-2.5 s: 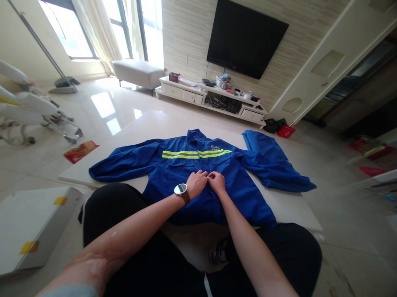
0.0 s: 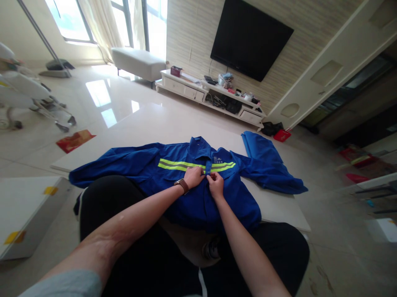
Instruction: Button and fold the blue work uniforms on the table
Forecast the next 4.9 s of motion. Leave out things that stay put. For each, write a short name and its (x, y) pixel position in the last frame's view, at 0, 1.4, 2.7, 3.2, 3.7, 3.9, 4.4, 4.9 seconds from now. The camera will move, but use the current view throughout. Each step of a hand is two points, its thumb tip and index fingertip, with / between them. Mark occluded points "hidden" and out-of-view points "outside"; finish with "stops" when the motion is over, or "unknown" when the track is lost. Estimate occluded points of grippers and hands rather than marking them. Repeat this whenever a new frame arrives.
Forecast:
right hand: (208, 175)/(208, 176) (210, 174)/(207, 175) (207, 175)/(207, 175) (208, 173)/(208, 175) (208, 174)/(208, 175) (209, 172)/(208, 176) (202, 160)/(207, 155) (216, 146)/(215, 146)

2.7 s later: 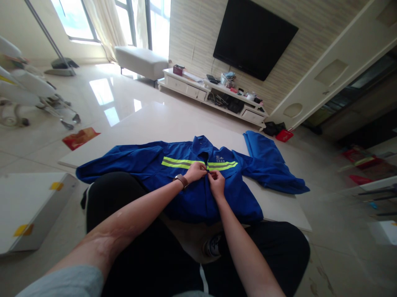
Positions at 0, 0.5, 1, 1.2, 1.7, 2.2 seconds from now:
right hand: (209, 174)/(209, 173) (210, 172)/(210, 173) (210, 172)/(210, 174) (211, 171)/(210, 174) (204, 159)/(209, 154) (218, 145)/(217, 145)

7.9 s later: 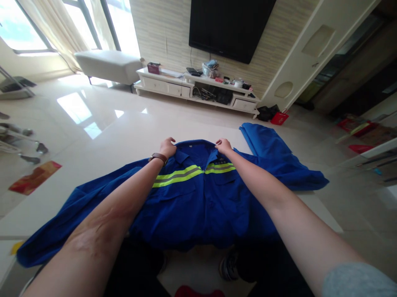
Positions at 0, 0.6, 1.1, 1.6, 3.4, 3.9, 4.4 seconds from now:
blue work jacket with reflective stripes: (202, 192) (199, 190) (193, 180) (195, 182) stops
left hand: (177, 148)/(176, 142) (149, 205)/(152, 197) unknown
right hand: (215, 146)/(214, 144) (232, 193)/(228, 177) (222, 170)/(224, 167) (211, 142)/(210, 141) (216, 146)/(211, 144) stops

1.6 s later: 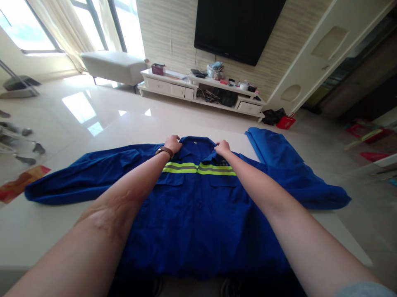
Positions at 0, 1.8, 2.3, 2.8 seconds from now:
left hand: (182, 145)/(181, 140) (180, 140)/(182, 141) (180, 140)/(181, 139) (183, 136)/(179, 135)

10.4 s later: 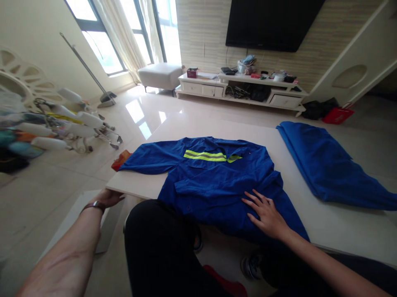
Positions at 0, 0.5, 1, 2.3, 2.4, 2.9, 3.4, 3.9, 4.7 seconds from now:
blue work jacket with reflective stripes: (220, 178) (220, 177) (223, 177) (225, 180) (225, 180) (223, 176) (225, 161) (227, 169) (251, 217)
left hand: (124, 177)/(129, 179) (110, 164)/(114, 166) (153, 129)/(133, 110) (193, 177)/(192, 175) (187, 169)/(186, 162) (194, 180)/(200, 169) (217, 164)/(219, 156) (197, 218)/(207, 202) (144, 205)/(156, 200)
right hand: (249, 213)/(241, 200) (249, 213)/(241, 199) (248, 213)/(242, 199) (290, 226)/(279, 223) (290, 229)/(278, 220) (267, 207)/(260, 194) (263, 171)/(259, 162) (294, 238)/(284, 215) outside/(394, 286)

